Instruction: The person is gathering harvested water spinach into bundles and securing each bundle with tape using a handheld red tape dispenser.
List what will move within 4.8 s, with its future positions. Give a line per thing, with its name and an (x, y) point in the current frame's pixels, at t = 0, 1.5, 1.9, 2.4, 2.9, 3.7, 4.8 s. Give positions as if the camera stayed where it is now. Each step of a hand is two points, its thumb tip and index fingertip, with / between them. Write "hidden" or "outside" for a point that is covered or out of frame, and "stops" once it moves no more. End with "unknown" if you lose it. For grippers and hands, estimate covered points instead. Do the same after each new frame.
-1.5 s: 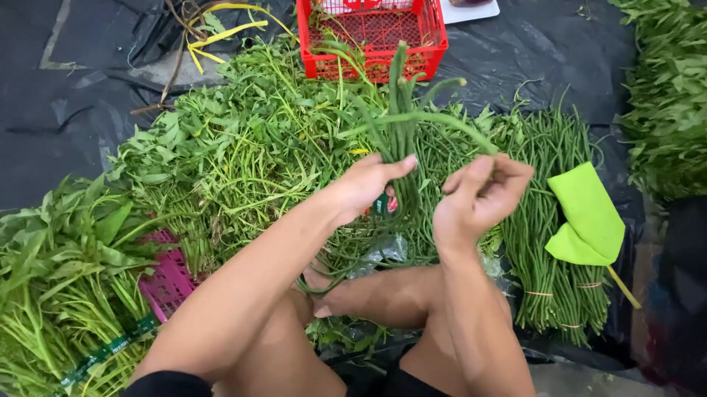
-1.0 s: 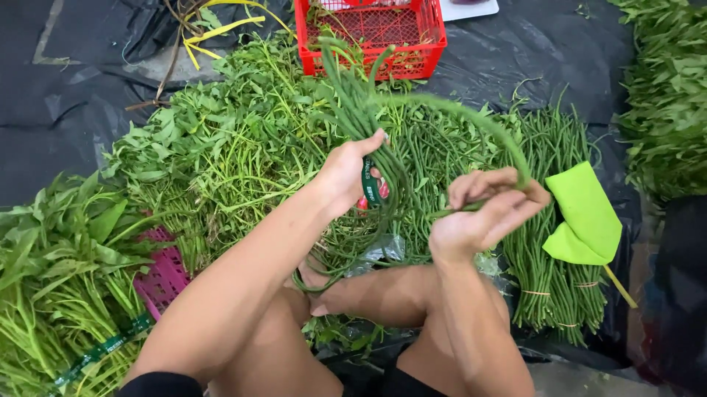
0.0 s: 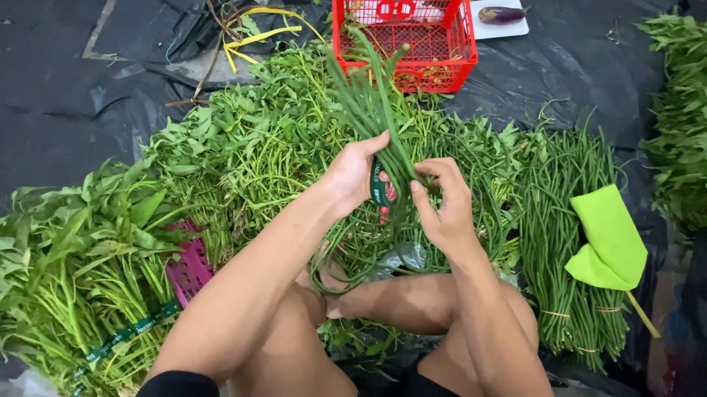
bundle of long green beans: (393, 157) (407, 163) (440, 167) (463, 171) (473, 174) (471, 175) (431, 168)
roll of green printed tape: (380, 185) hidden (394, 171) (400, 185) (397, 185) (398, 227) (397, 193)
left hand: (386, 135)/(395, 146) (437, 152)/(418, 165) (427, 181)/(413, 155) (420, 199)/(427, 158) (410, 189)/(412, 150) (421, 196)/(425, 205) (407, 174)/(418, 169)
right hand: (415, 179)/(415, 168) (396, 179)/(409, 159) (432, 168)/(425, 160) (423, 170)/(441, 169) (433, 167)/(455, 162) (432, 199)/(450, 169) (431, 174)/(417, 165)

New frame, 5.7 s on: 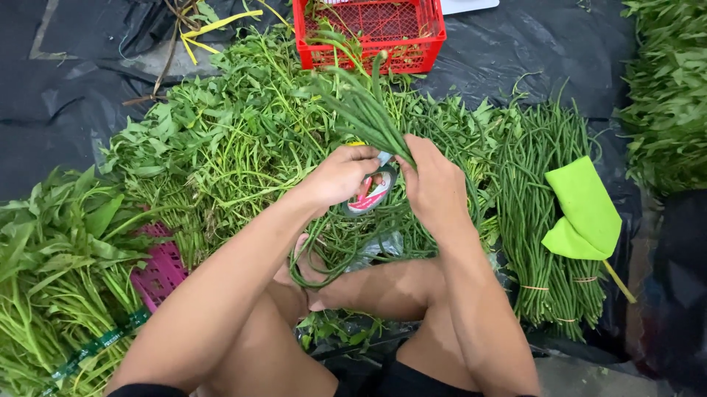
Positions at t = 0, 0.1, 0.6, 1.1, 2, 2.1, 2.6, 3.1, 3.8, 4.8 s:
bundle of long green beans: (398, 147) (396, 147) (412, 130) (396, 137) (398, 151) (396, 152) (403, 156) (406, 146) (394, 143) (404, 158)
roll of green printed tape: (370, 192) (368, 191) (371, 168) (350, 192) (364, 164) (365, 165) (368, 164) (373, 168) (365, 164) (376, 171)
left hand: (377, 161)/(386, 162) (374, 163)/(385, 159) (371, 172)/(383, 140) (366, 177)/(377, 143) (389, 160)/(390, 151) (390, 158)/(394, 151) (400, 153)/(395, 177) (399, 160)/(393, 151) (400, 151)/(395, 178) (386, 127)/(385, 153)
right hand: (398, 158)/(405, 137) (399, 154)/(404, 137) (414, 136)/(421, 120) (403, 144)/(401, 120) (396, 162)/(400, 135) (397, 160)/(398, 132) (393, 174)/(404, 132) (417, 152)/(421, 145) (398, 161)/(401, 150) (392, 165)/(402, 161)

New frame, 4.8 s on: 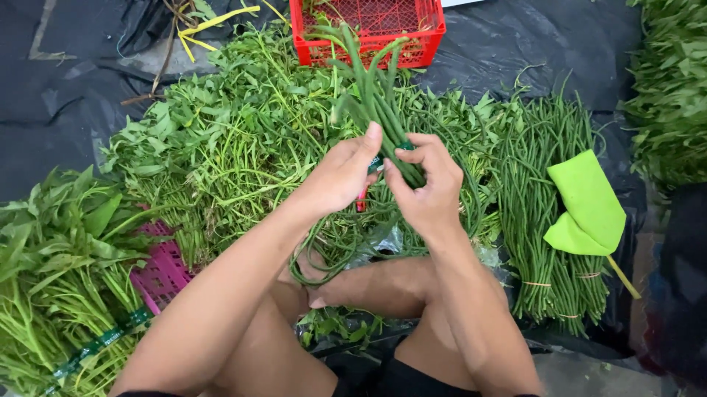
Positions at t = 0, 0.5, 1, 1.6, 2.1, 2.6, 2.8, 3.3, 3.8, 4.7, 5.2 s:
bundle of long green beans: (402, 152) (417, 145) (372, 142) (372, 160) (386, 161) (397, 149) (414, 138) (405, 143) (391, 149) (372, 163) (335, 160)
roll of green printed tape: (374, 165) (372, 160) (364, 177) (361, 171) (358, 165) (365, 158) (370, 159) (365, 156) (368, 175) (334, 176) (315, 177)
left hand: (384, 120)/(384, 148) (381, 151)/(389, 147) (373, 147)/(370, 175) (373, 156)/(361, 180) (386, 170)/(372, 191) (375, 152)/(379, 148) (375, 159)/(380, 137) (365, 177)/(373, 170) (365, 197)/(345, 183) (359, 173)/(356, 149) (313, 167)/(308, 147)
right hand: (390, 159)/(401, 155) (410, 150)/(421, 150) (380, 166)/(378, 168) (375, 187)/(382, 169) (383, 183)/(385, 157) (395, 160)/(392, 136) (409, 146)/(410, 123) (397, 156)/(408, 138) (394, 161)/(393, 138) (371, 172)/(371, 152) (381, 155)/(383, 160)

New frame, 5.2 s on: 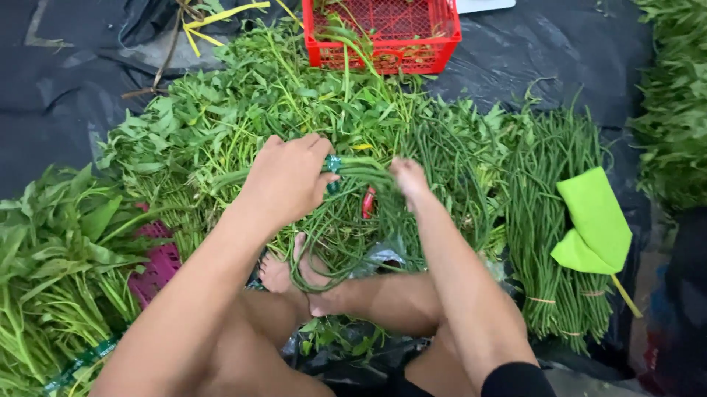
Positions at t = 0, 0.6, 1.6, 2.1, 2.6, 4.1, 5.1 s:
bundle of long green beans: (353, 169) (346, 185) (393, 177) (391, 134) (382, 132) (371, 136) (359, 145)
roll of green printed tape: (333, 185) hidden hidden (372, 177) (365, 181) (357, 186) (334, 195)
red utility knife: (368, 203) (370, 156) hidden hidden hidden (396, 193) (356, 183)
left hand: (331, 175)/(326, 154) (324, 188)/(326, 172) (362, 181)/(361, 163) (365, 139)/(360, 135) (360, 141)/(352, 139) (348, 163)/(343, 133) (335, 154)/(344, 144)
right hand: (393, 160)/(394, 164) (372, 184)/(384, 184) (459, 169)/(498, 119) (417, 191)/(424, 164) (407, 185)/(414, 175) (373, 191)/(384, 207) (395, 181)/(391, 167)

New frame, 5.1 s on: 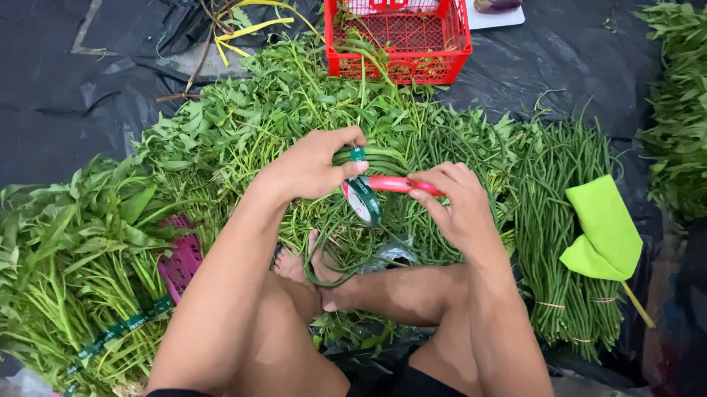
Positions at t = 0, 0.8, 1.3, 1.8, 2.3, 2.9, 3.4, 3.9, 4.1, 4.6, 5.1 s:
bundle of long green beans: (378, 157) (386, 156) (387, 151) (385, 146) (407, 163) (413, 172) (427, 192) (458, 197) (451, 205) (394, 167) (340, 147)
roll of green printed tape: (361, 201) (368, 202) (369, 233) stops
red utility knife: (400, 185) (401, 178) (401, 174) (434, 180) (435, 177) (445, 179) (470, 187) (508, 185) (489, 202) (439, 199) (458, 182)
left hand: (355, 164)/(364, 156) (364, 163)/(368, 157) (362, 161)/(368, 155) (364, 156)/(367, 153) (396, 166)/(400, 169) (404, 185)/(407, 166) (413, 205)/(438, 178) (464, 173)/(429, 186) (422, 132)/(435, 164) (372, 95)/(383, 89) (200, 67)/(212, 69)
right hand: (411, 192)/(407, 178) (407, 182)/(408, 174) (403, 178)/(407, 170) (397, 199)/(403, 188) (391, 186)/(395, 182) (402, 185)/(409, 190) (453, 177)/(425, 177) (452, 210)/(456, 188) (440, 243)/(431, 235) (403, 238)/(407, 230) (431, 215)/(429, 200)

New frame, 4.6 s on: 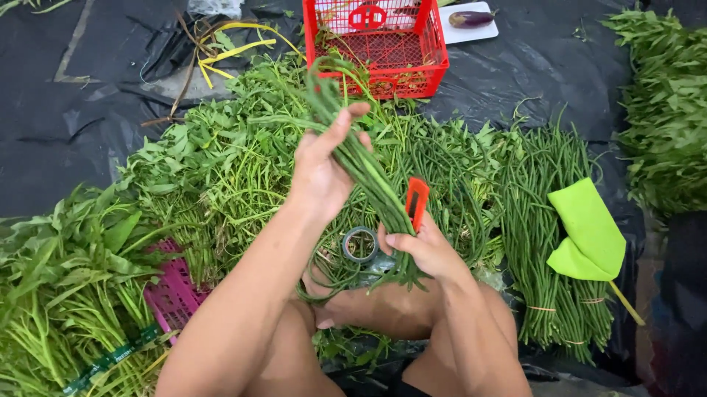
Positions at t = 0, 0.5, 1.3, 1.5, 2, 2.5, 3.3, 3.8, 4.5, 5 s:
bundle of long green beans: (370, 176) (316, 160) (329, 230) (308, 249) (164, 325) outside outside outside (69, 359) hidden
red utility knife: (416, 205) (436, 187) (367, 205) (391, 195) (281, 232) outside (84, 264) (196, 215) (440, 110) (383, 190)
left hand: (343, 110)/(355, 103) (175, 90)/(188, 92) (358, 294)/(314, 233) (353, 321)/(331, 273) (245, 348)/(219, 276) (38, 336)/outside (92, 369)/(56, 367) (108, 333)/(40, 350) (401, 179)/(378, 143) (390, 172)/(369, 141)
right hand: (385, 245)/(388, 237) (412, 221)/(409, 206) (350, 231)/(350, 226) (380, 217)/(365, 217) (260, 260)/(268, 260) outside/(5, 216) (67, 296)/(100, 271) (174, 259)/(174, 236) (419, 129)/(428, 139) (381, 198)/(386, 201)

